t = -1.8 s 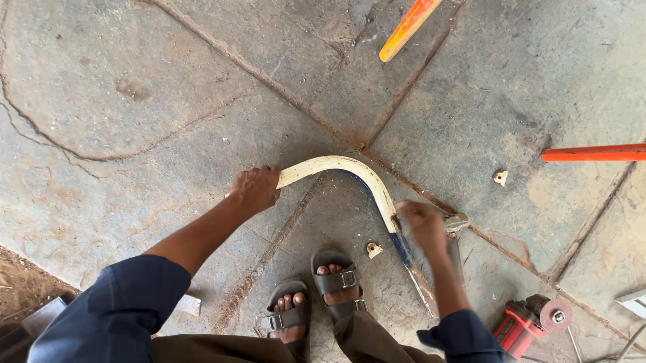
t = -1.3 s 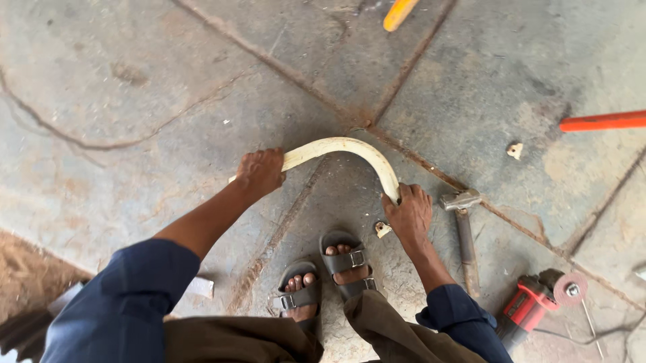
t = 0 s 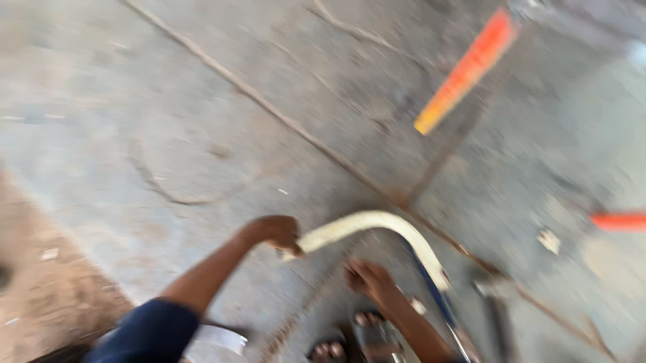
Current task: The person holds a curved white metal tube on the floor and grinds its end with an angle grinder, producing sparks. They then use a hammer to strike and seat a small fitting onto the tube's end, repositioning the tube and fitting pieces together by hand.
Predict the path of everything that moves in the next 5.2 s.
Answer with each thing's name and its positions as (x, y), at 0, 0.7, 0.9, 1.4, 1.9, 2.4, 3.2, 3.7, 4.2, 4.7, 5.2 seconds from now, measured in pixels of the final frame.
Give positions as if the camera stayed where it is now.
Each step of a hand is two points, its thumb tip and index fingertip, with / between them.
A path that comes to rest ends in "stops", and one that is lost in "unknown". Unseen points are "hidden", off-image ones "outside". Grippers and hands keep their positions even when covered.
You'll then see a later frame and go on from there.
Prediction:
curved white metal tube: (378, 219) (411, 199) (423, 209) (409, 230) (407, 227) (398, 229) (390, 234) (393, 229) (400, 248) (409, 271) (400, 275)
left hand: (301, 260)/(288, 252) (281, 207)/(275, 197) (316, 223)/(320, 178) (287, 226)/(297, 207) (320, 259)/(314, 238) (321, 260)/(322, 242) (316, 261)/(310, 250) (324, 246)/(322, 214) (419, 257)/(420, 243) (431, 272)/(424, 264) (426, 273)/(423, 266)
right hand: (363, 263)/(351, 270) (416, 264)/(425, 253) (448, 279)/(437, 269) (432, 281)/(432, 279) (422, 271)/(440, 268) (424, 270)/(434, 262) (441, 317)/(454, 311) (442, 313)/(456, 307) (459, 340)/(476, 332) (465, 361)/(479, 350) (456, 350)/(469, 339)

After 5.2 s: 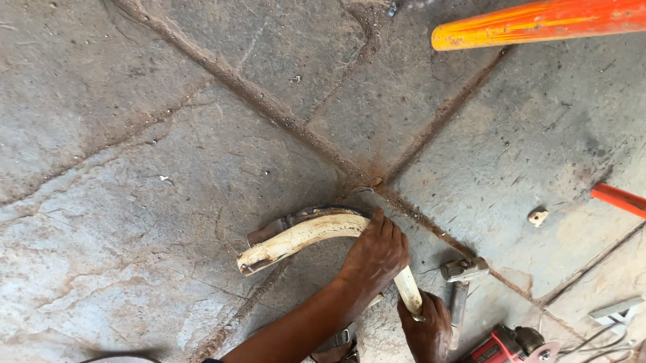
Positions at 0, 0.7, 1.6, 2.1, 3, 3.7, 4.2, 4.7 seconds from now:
curved white metal tube: (353, 226) (359, 210) (358, 183) (362, 167) (374, 196) (384, 189) stops
left hand: (390, 246)/(387, 235) (393, 273)/(383, 258) (396, 228)/(386, 222) (403, 220)/(392, 211) (414, 235)/(392, 227) (421, 241)/(410, 247) (420, 236)/(406, 240) (431, 232)/(411, 237)
right hand: (402, 298)/(417, 289) (404, 299)/(420, 286) (403, 285)/(419, 280) (409, 269)/(424, 269) (442, 244)/(451, 235) (286, 247)/(280, 245) (282, 249)/(277, 243) (280, 257)/(276, 249)

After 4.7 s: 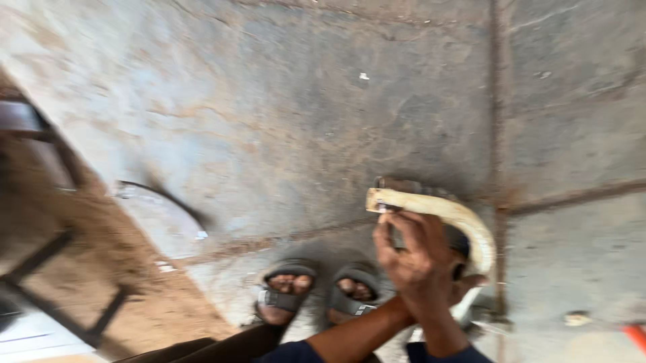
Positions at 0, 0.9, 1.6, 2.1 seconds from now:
left hand: (487, 282)/(459, 274) (479, 284)/(456, 260) stops

